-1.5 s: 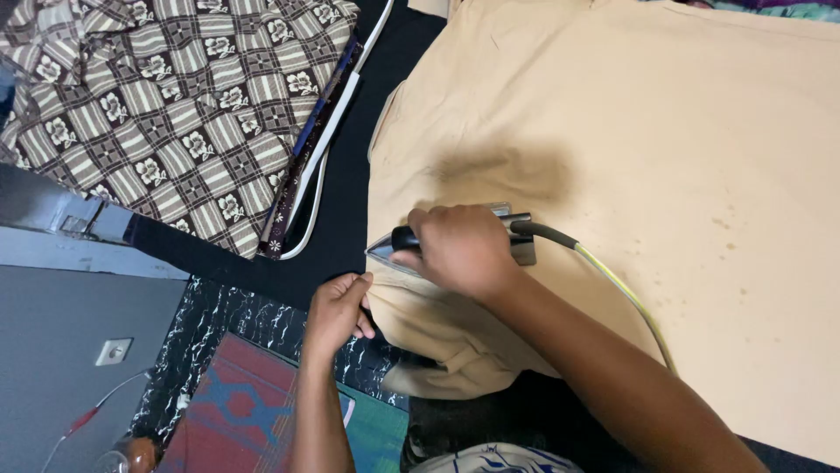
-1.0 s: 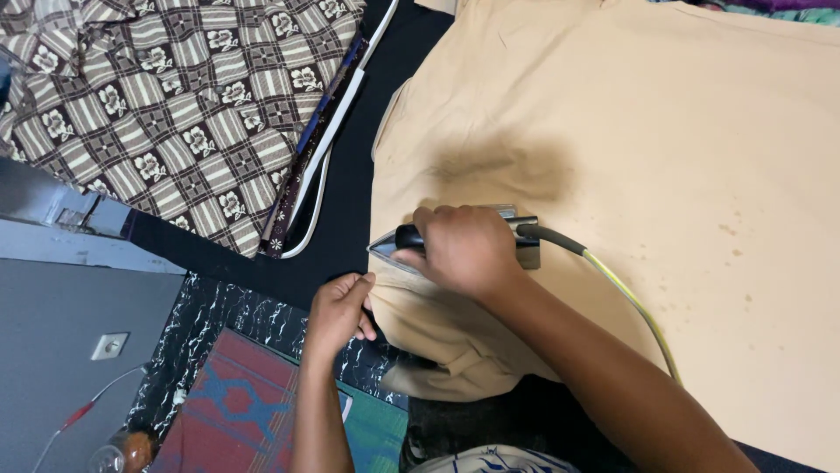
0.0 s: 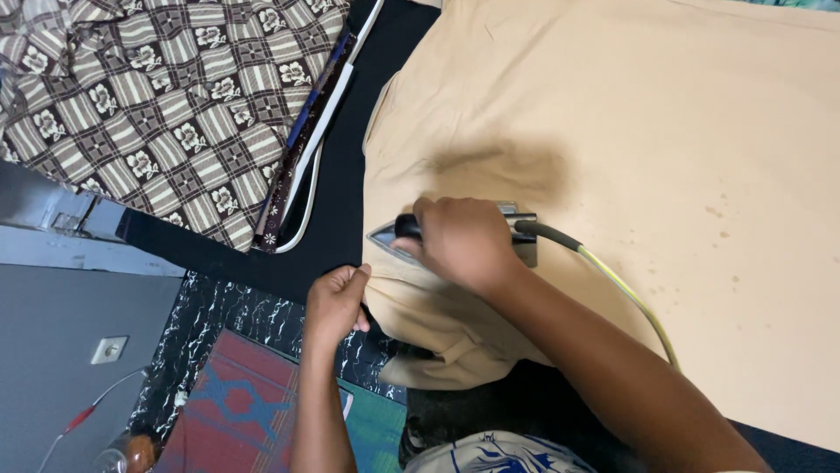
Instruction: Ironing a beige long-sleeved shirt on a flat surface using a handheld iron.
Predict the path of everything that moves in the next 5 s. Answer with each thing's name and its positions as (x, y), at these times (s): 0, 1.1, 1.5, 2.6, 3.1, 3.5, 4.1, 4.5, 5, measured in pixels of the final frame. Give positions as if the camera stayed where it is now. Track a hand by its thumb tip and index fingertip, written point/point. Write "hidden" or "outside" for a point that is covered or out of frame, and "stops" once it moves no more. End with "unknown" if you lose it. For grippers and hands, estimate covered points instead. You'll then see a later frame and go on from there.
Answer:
silver iron with black handle: (459, 234) (528, 288) (507, 268) (593, 230) (615, 250) (617, 306) (581, 273) (554, 269) (612, 276)
left hand: (362, 274)/(369, 295) (363, 276)/(373, 295) (360, 275)/(366, 295) (468, 228)/(437, 184) (469, 232)/(437, 185) (463, 235)/(437, 186) (441, 231)/(429, 187) stops
right hand: (404, 246)/(430, 227) (472, 300)/(506, 278) (448, 271)/(480, 252) (538, 209)/(580, 205) (559, 235)/(596, 228) (556, 331)/(593, 307) (518, 276)/(555, 260) (492, 275)/(524, 256) (548, 275)/(585, 258)

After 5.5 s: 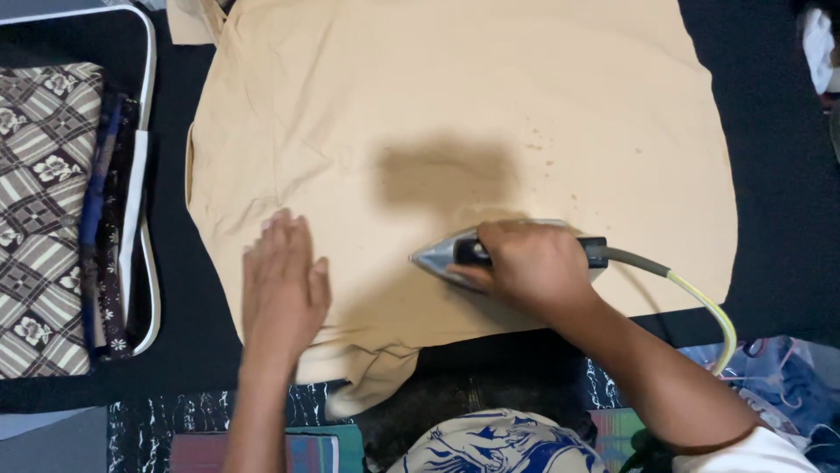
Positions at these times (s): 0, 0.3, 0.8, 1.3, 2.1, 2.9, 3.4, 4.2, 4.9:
silver iron with black handle: (509, 258) (522, 288) (572, 249) (578, 247) (568, 222) (556, 223) (568, 230) (525, 235) (425, 276)
left hand: (320, 263)/(297, 216) (408, 279)/(380, 227) (413, 281)/(378, 225) (449, 249)/(425, 189) (447, 245)/(426, 185) (429, 227)/(422, 183) (387, 238)/(359, 192) (368, 245)/(338, 194) (299, 263)/(266, 222)
right hand: (460, 277)/(494, 252) (478, 325)/(511, 298) (524, 257)/(561, 236) (536, 272)/(566, 242) (517, 219)/(558, 211) (493, 227)/(535, 209) (500, 235)/(547, 217) (465, 242)/(508, 225) (362, 306)/(386, 267)

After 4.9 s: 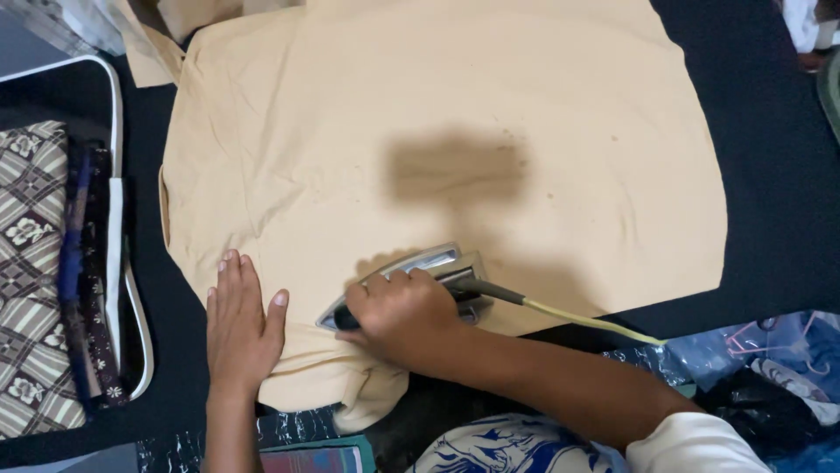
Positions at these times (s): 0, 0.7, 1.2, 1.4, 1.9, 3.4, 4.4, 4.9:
silver iron with black handle: (407, 293) (456, 226) (493, 233) (498, 236) (520, 218) (637, 197) (662, 243) (718, 146)
left hand: (280, 296)/(242, 259) (282, 289)/(243, 254) (348, 275)/(307, 234) (413, 290)/(368, 240) (420, 296)/(375, 240) (498, 257)/(468, 192) (512, 274)/(478, 208) (516, 304)/(482, 230)
right hand: (347, 332)/(365, 289) (391, 235)/(427, 205) (431, 238)/(471, 218) (436, 254)/(477, 227) (460, 226)/(500, 201) (582, 198)/(630, 180) (615, 254)/(657, 242) (675, 91)/(731, 108)

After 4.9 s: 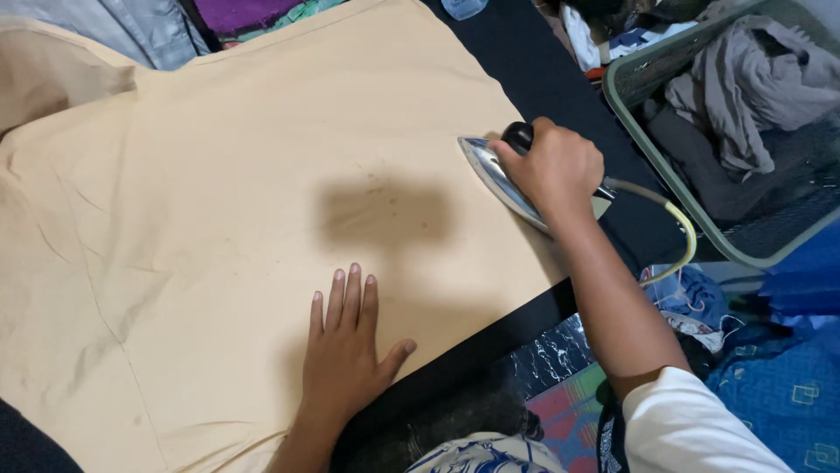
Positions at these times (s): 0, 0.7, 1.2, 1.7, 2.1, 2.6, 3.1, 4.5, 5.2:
silver iron with black handle: (535, 177) (548, 189) (552, 204) (544, 212) (529, 183) (523, 182) (470, 222) (417, 207) (393, 225)
left hand: (413, 342)/(368, 278) (412, 342)/(369, 279) (412, 340)/(366, 279) (411, 340)/(367, 278) (407, 344)/(366, 282) (294, 307)/(241, 266) (264, 314)/(210, 276) (233, 314)/(173, 284) (233, 316)/(174, 285)
right hand: (495, 140)/(536, 149) (506, 159)/(552, 164) (507, 180)/(553, 186) (501, 190)/(545, 191) (489, 154)/(527, 161) (478, 155)/(521, 160) (432, 227)/(454, 209) (366, 214)/(405, 191) (346, 247)/(379, 219)

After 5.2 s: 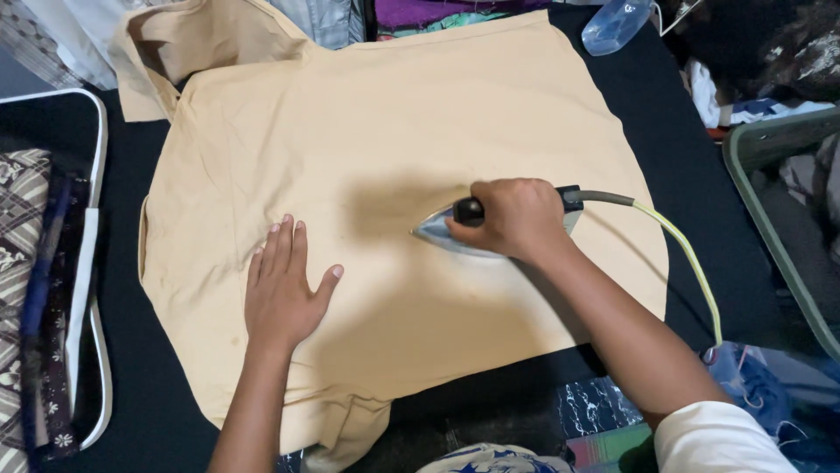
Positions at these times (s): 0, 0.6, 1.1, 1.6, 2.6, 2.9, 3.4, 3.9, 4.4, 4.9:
silver iron with black handle: (499, 222) (486, 247) (487, 274) (498, 291) (547, 241) (554, 226) (514, 228) (508, 229) (479, 232) (440, 228)
left hand: (340, 266)/(299, 228) (340, 267)/(299, 229) (339, 267)/(297, 228) (325, 267)/(296, 232) (408, 316)/(370, 263) (409, 316)/(371, 262) (396, 321)/(352, 268) (380, 324)/(325, 280) (323, 314)/(266, 283) (290, 318)/(237, 288)
right hand: (451, 231)/(487, 214) (435, 265)/(473, 243) (440, 300)/(469, 271) (449, 302)/(483, 290) (499, 239)/(537, 226) (507, 212)/(546, 203) (468, 223)/(505, 216) (467, 228)/(505, 227) (434, 244)/(469, 222) (385, 227)/(428, 214)

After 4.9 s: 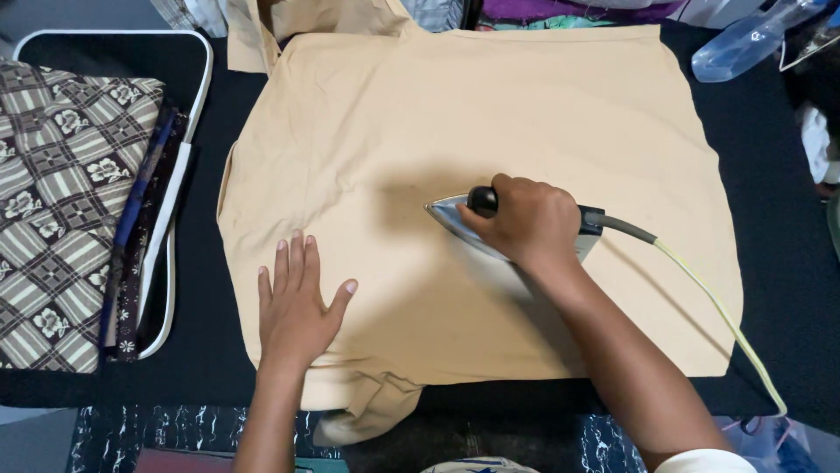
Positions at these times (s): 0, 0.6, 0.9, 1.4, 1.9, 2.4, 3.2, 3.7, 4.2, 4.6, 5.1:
silver iron with black handle: (516, 223) (487, 227) (472, 228) (436, 235) (413, 235) (495, 241) (660, 268) (671, 266) (677, 268) (690, 263) (701, 265)
left hand: (353, 280)/(309, 242) (322, 275)/(276, 243) (313, 279)/(266, 249) (309, 288)/(262, 253) (308, 293)/(263, 257) stops
right hand: (461, 211)/(505, 207) (434, 231)/(467, 214) (418, 238)/(450, 217) (382, 255)/(410, 229) (362, 252)/(385, 227) (438, 238)/(477, 219) (672, 277)/(675, 245) (679, 271)/(685, 238) (691, 275)/(695, 242) (696, 275)/(707, 239) (673, 259)/(719, 246)

